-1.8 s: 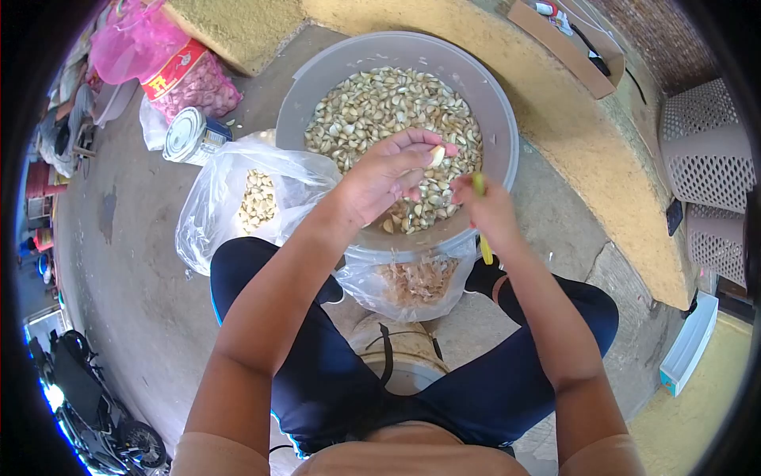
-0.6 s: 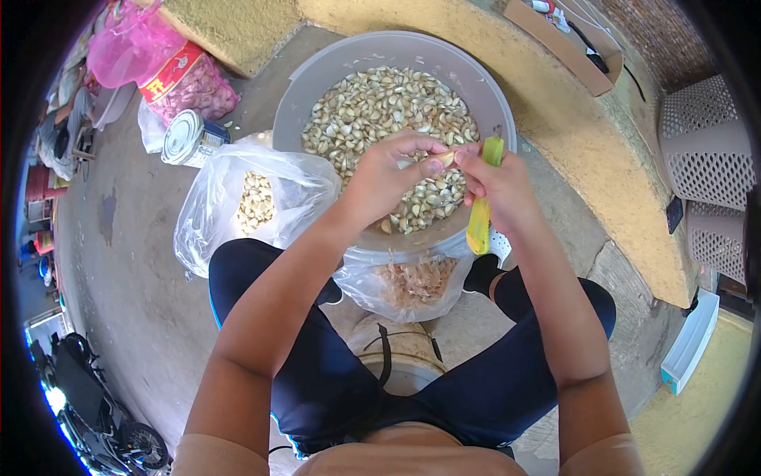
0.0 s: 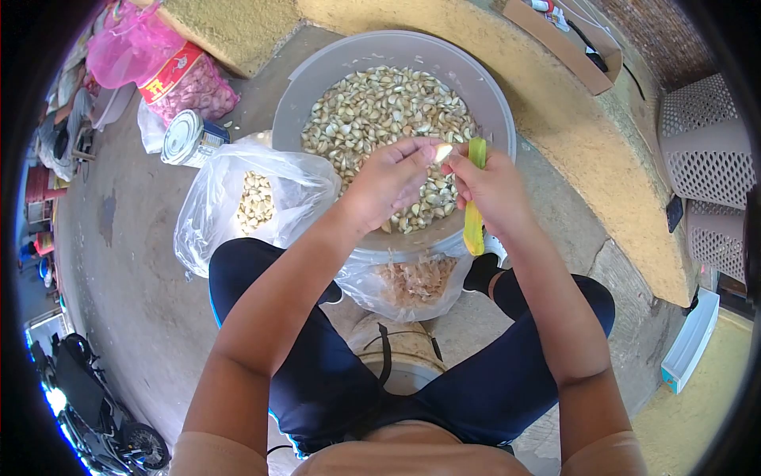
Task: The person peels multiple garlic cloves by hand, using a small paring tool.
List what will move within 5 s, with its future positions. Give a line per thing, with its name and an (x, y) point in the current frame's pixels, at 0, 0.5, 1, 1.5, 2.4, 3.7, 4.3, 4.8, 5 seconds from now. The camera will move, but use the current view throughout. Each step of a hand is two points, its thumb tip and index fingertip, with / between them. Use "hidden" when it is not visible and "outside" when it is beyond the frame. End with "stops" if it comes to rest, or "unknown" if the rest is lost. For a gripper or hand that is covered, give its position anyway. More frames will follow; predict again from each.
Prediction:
yellow-green utility knife: (476, 196) (475, 196) (492, 197) (438, 250) (472, 175) (492, 160) (474, 169) (463, 179) (442, 201)
garlic clove: (442, 152) (434, 161) (420, 150) (415, 146) (427, 161) (434, 170) (431, 162) (425, 147) (418, 140)
left hand: (429, 150)/(443, 156) (427, 154)/(438, 161) (408, 142)/(426, 143) (403, 139)/(422, 137) (417, 148)/(428, 146) (437, 183)/(441, 175) (436, 173)/(434, 160) (427, 157)/(427, 150) (421, 145)/(423, 141)
right hand: (450, 158)/(445, 164) (452, 157)/(446, 161) (467, 169)/(464, 173) (446, 263)/(448, 255) (442, 171)/(441, 166) (470, 149)/(475, 144) (444, 163)/(449, 161) (439, 185)/(445, 182) (427, 215)/(432, 209)

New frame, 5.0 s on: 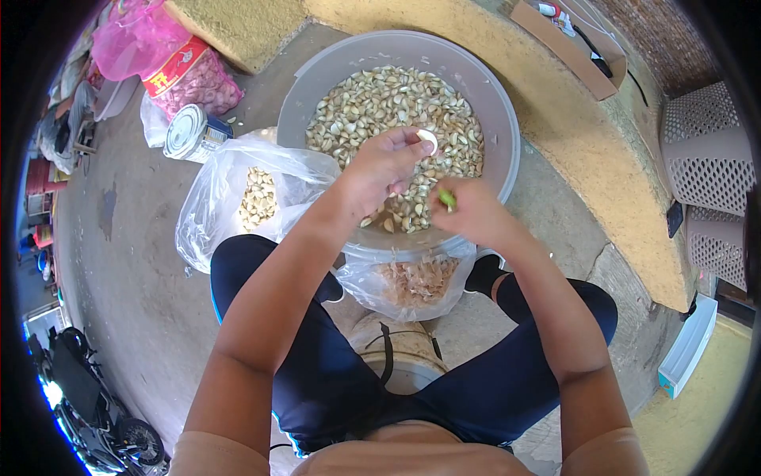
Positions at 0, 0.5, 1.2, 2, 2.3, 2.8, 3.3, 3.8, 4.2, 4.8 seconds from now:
yellow-green utility knife: (449, 202) (460, 273) (463, 270) (428, 213) (447, 204) (456, 194) (449, 195) (464, 185) stops
garlic clove: hidden hidden hidden (365, 142) (402, 152) (420, 143) (418, 151) (421, 157) (427, 152) (427, 158)
left hand: (431, 145)/(433, 142) (434, 153)/(428, 143) (240, 194)/(226, 180) (372, 159)/(375, 137) (409, 170)/(412, 150) (407, 152)/(419, 133) (403, 151)/(398, 150) (411, 157)/(405, 157) (413, 159)/(409, 160) (412, 158)/(412, 158)
right hand: (434, 215)/(439, 209) (445, 285)/(443, 282) (449, 280)/(446, 277) (408, 219)/(413, 217) (420, 161)/(414, 160) (430, 146)/(430, 153) (419, 158)/(416, 153) (432, 157)/(417, 152) (423, 156)/(425, 153) (422, 167)/(422, 158)

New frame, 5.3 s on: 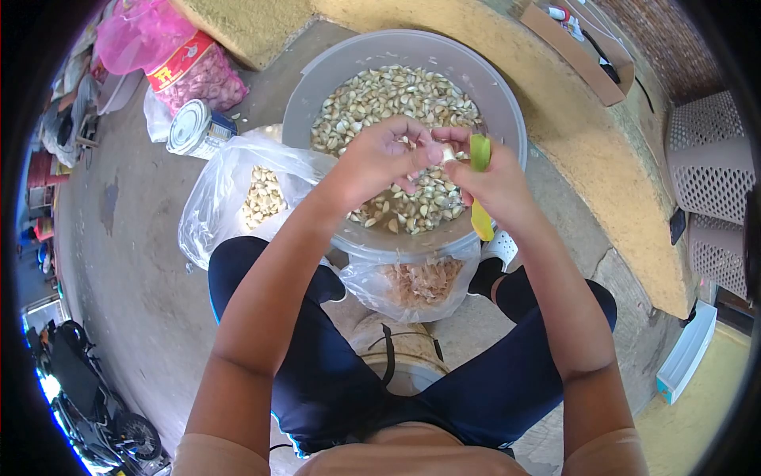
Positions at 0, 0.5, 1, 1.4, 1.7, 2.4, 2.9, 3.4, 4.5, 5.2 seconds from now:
yellow-green utility knife: (480, 187) (476, 187) (478, 188) (476, 192) (480, 193) (472, 163) (480, 184) (483, 183) (481, 190) (481, 191)
left hand: (437, 152)/(428, 152) (428, 153)/(420, 153) (418, 132)/(407, 134) (421, 136)/(408, 136) (417, 138)/(416, 132) (435, 159)/(435, 153) (428, 153)/(428, 156) (433, 153)/(437, 144) (429, 145)/(429, 152) (428, 158)/(430, 151)
right hand: (445, 169)/(438, 141) (431, 164)/(432, 143) (438, 160)/(432, 142) (441, 153)/(437, 148) (441, 167)/(437, 159) (433, 176)/(444, 158) (437, 168)/(442, 150) (439, 164)/(446, 154) (445, 160)/(444, 156) (444, 164)/(444, 161)

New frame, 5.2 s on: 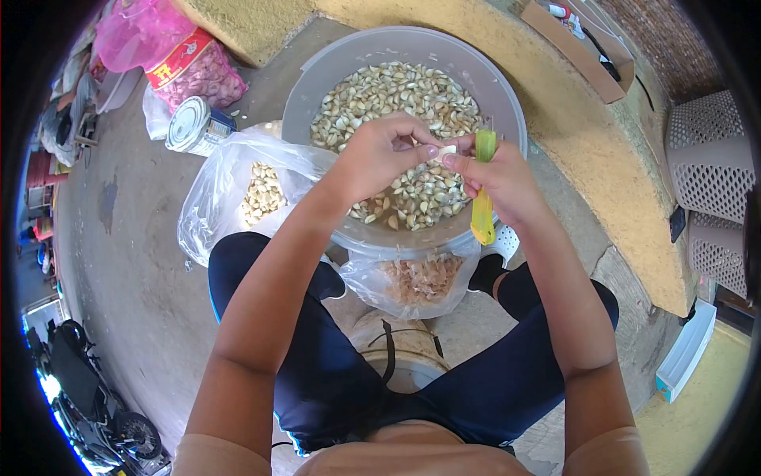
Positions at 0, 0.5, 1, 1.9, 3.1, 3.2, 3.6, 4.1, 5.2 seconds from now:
yellow-green utility knife: (483, 186) (483, 182) (484, 188) (482, 195) (479, 172) (489, 194) (487, 212) (489, 198) (500, 179)
left hand: (430, 153)/(432, 146) (429, 147)/(426, 142) (431, 148)/(437, 141) (419, 294)/(424, 287) (401, 266)/(403, 263) (397, 251)/(398, 250) (392, 203)/(390, 202) (393, 210)/(388, 193) (458, 136)/(456, 129)
right hand: (446, 159)/(446, 156) (453, 156)/(445, 143) (457, 155)/(448, 147) (450, 162)/(449, 159) (462, 177)/(475, 179) (483, 203)/(493, 195) (496, 224)/(498, 216) (498, 211)/(496, 199) (462, 162)/(469, 147)

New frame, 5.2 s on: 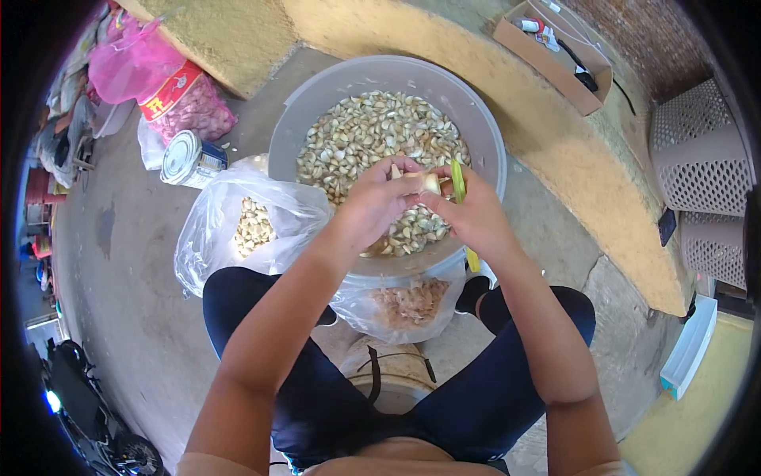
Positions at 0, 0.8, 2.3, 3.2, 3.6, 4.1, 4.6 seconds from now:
yellow-green utility knife: (464, 212) (453, 199) (471, 196) (431, 198) (452, 213) (446, 213) (434, 185)
large garlic clove: (430, 184) (410, 191) (410, 176) (403, 169) (407, 176) (408, 182) (404, 183)
left hand: (419, 175)/(420, 167) (397, 180)/(413, 193) (398, 169)/(418, 169) (392, 167)/(410, 166) (408, 182)/(411, 164) (404, 190)/(411, 171) (413, 187)/(418, 183)
right hand: (425, 199)/(434, 182) (409, 215)/(424, 182) (436, 175)/(439, 164) (421, 204)/(426, 181) (419, 169)/(419, 185) (419, 187)/(416, 185) (425, 180)/(426, 175)

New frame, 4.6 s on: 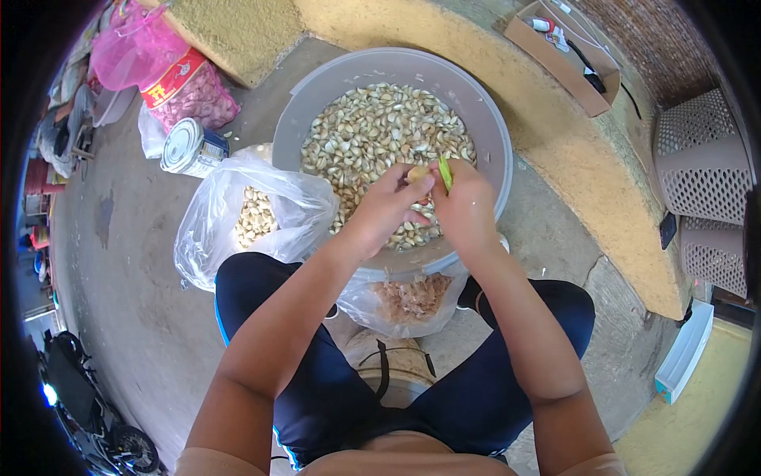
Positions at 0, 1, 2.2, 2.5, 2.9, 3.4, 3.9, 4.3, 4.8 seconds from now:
yellow-green utility knife: (447, 178) (467, 199) (469, 201) (488, 196) (440, 260) (447, 222) (453, 200) (452, 194) (482, 214)
large garlic clove: (417, 175) (416, 176) (420, 180) (405, 185) (396, 186) (408, 190) (417, 185) (423, 190) (410, 179)
left hand: (427, 180)/(431, 176) (421, 180)/(424, 182) (417, 172)/(430, 172) (410, 173)/(423, 167) (395, 175)/(405, 174) (400, 177)/(410, 183) (415, 188)/(417, 188) (419, 191)/(424, 188) (402, 177)/(409, 174)
right hand: (439, 173)/(439, 168) (436, 179)/(438, 181) (441, 174)/(439, 180) (465, 165)/(462, 169) (438, 274)/(441, 269) (422, 225)/(424, 220) (431, 193)/(441, 190) (437, 186)/(445, 179) (454, 187)/(457, 192)

